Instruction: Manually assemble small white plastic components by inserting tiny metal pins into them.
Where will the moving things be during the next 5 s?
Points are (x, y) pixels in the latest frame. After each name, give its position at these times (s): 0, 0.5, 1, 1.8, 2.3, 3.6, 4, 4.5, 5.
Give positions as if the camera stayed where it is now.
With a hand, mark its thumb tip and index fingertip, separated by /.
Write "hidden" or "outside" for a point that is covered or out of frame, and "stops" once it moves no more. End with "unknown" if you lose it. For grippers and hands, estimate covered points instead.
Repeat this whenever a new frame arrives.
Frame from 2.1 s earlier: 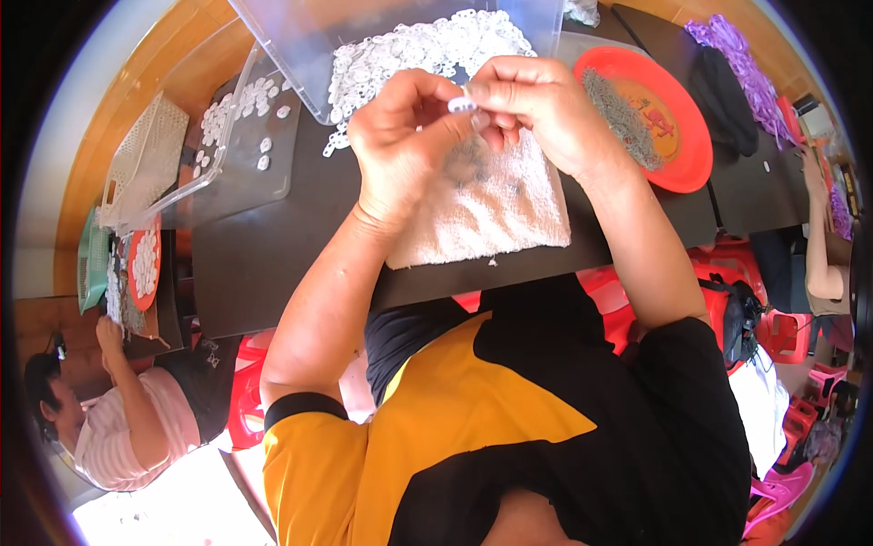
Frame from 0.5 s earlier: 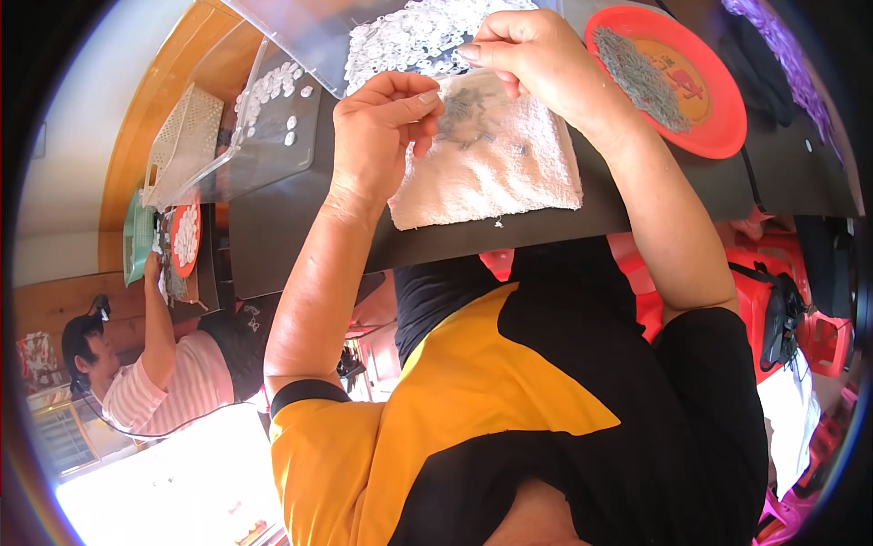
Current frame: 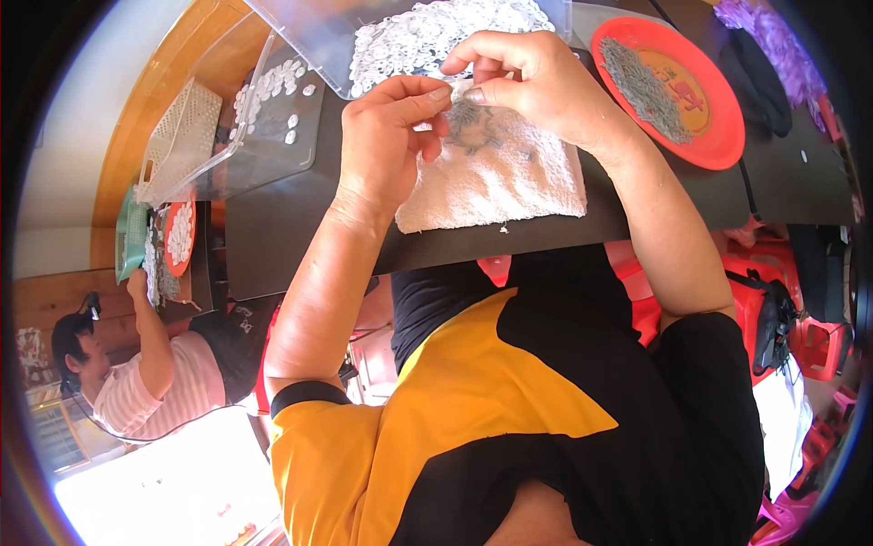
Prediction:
small white plastic component: hidden hidden (497, 81) (475, 60) (476, 66) (474, 68) (479, 75) (486, 83) (491, 76)
left hand: (437, 87)/(442, 90) (447, 74)/(457, 78) (450, 73)/(446, 65) (479, 64)/(474, 68) (481, 78)/(470, 65) (470, 70)/(467, 70) (476, 77)/(472, 73) (480, 74)/(475, 75) (490, 90)/(481, 78)
right hand: (477, 90)/(465, 79) (474, 75)/(463, 69) (500, 76)/(497, 74) (482, 49)/(482, 49) (484, 51)/(481, 50) (481, 50)/(476, 54) (487, 60)/(481, 63) (488, 59)/(478, 61) (495, 56)/(486, 56)

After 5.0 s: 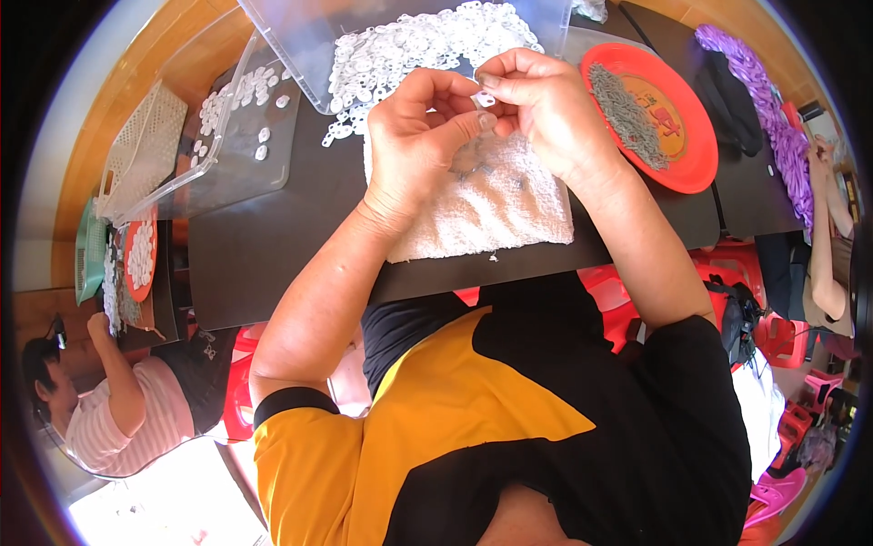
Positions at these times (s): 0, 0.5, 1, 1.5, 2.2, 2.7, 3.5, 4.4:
small white plastic component: (484, 98) (459, 83) (463, 87) (461, 91) (459, 97) hidden hidden hidden
left hand: (484, 113)/(475, 100) (451, 85)/(450, 87) (454, 90)/(457, 93) (456, 99)/(458, 103) (447, 92)/(449, 95) (455, 103)/(455, 107) (445, 94)/(446, 99) (430, 81)/(433, 84)
right hand: (489, 78)/(480, 77) (475, 81)/(471, 84) (478, 89)/(479, 83) (480, 100)/(471, 94) (480, 98)/(469, 87) (478, 112)/(471, 102) (481, 53)/(484, 51) (522, 98)/(510, 93)

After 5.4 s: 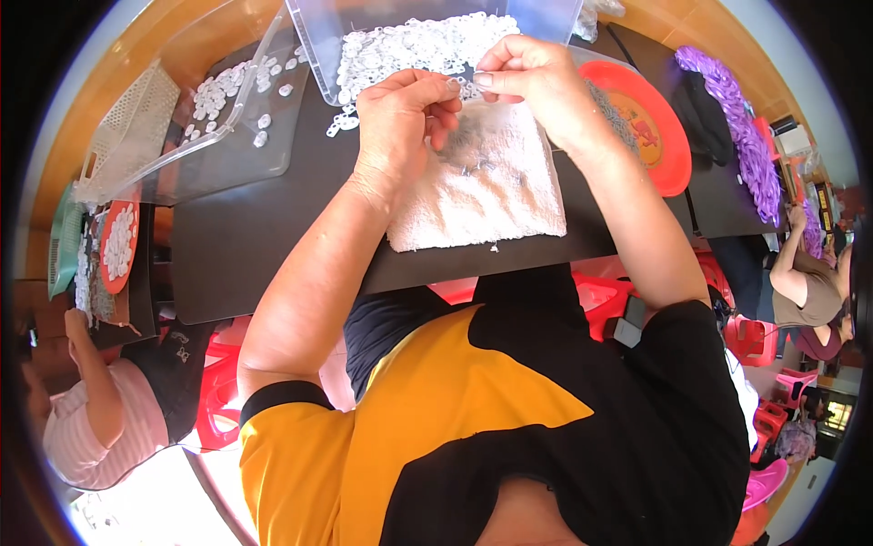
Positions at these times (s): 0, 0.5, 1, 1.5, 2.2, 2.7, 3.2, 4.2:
small white plastic component: (469, 89) (458, 84) (466, 78) (478, 95) (478, 97) (479, 95) (476, 102) (276, 11)
left hand: (454, 83)/(453, 87) (447, 82)/(447, 87) (460, 84)/(459, 83) (489, 111)/(476, 83) (482, 116)/(471, 87) (491, 112)/(480, 85) (496, 122)/(473, 94) (292, 13)/(278, 15)
right hand: (481, 80)/(482, 78) (473, 71)/(468, 68) (480, 73)/(473, 71) (491, 74)/(480, 77) (488, 83)/(486, 109) (489, 81)/(488, 109) (486, 85)/(486, 113) (530, 49)/(512, 68)

